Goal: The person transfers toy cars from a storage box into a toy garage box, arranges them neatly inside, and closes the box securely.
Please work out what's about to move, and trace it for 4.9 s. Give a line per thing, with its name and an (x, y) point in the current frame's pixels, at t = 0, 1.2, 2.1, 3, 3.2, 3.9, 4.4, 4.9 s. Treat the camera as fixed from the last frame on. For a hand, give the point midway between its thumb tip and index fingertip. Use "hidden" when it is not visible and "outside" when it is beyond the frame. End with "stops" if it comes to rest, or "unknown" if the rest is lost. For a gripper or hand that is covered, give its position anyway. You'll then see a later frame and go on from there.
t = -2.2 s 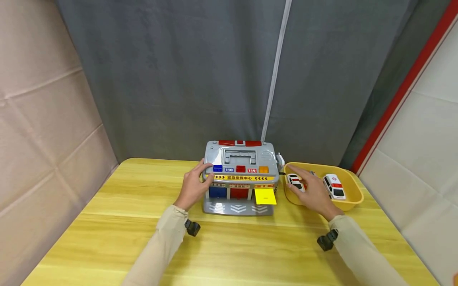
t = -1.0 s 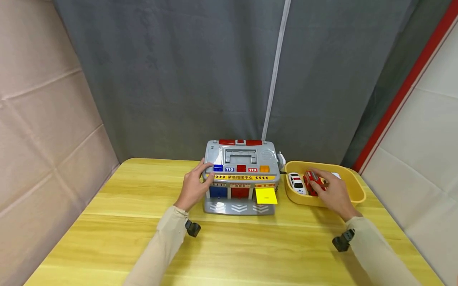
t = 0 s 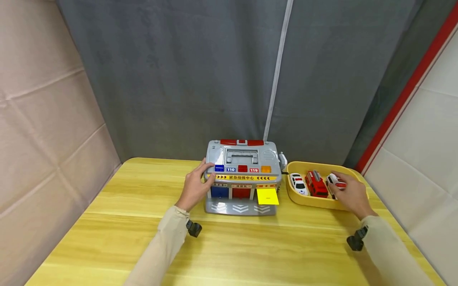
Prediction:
white toy ambulance: (337, 184) (335, 182) (335, 177) (333, 183) (327, 187) (310, 200) (299, 211) (287, 220)
right hand: (333, 180) (335, 185) (335, 179) (335, 186) (330, 189) (312, 200) (297, 208) (283, 215)

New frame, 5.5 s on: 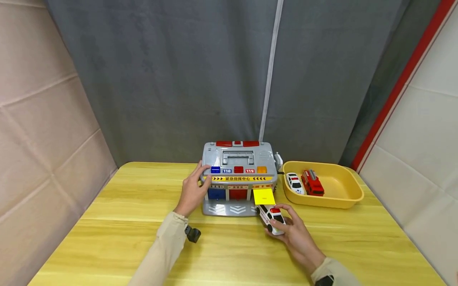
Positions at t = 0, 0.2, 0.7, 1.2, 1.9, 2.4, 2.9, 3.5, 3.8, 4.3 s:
white toy ambulance: (271, 218) (267, 212) (264, 210) (262, 209) (257, 206) hidden hidden hidden hidden hidden
right hand: (274, 215) (272, 212) (266, 213) (262, 214) (260, 212) (262, 213) (278, 198) (272, 183) (267, 182) (263, 179)

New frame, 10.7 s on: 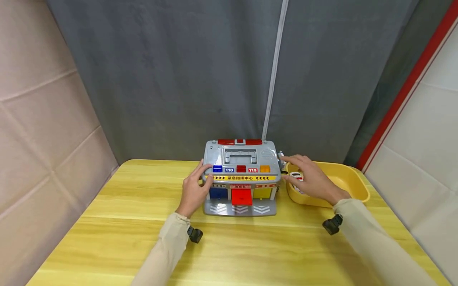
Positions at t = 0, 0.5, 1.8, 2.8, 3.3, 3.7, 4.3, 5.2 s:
right hand: (284, 169) (308, 168) (319, 181) (319, 182) (320, 175) (315, 174) (318, 174) (312, 188)

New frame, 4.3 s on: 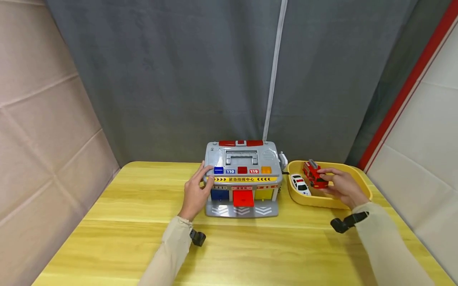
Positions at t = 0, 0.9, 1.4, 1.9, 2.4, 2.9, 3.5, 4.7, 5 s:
red toy fire truck: (315, 175) (308, 184) (302, 192) (290, 206) (277, 218) (254, 221) (246, 213) hidden hidden
right hand: (320, 174) (314, 188) (308, 198) (298, 214) (282, 227) (258, 228) (245, 214) (247, 210) (249, 210)

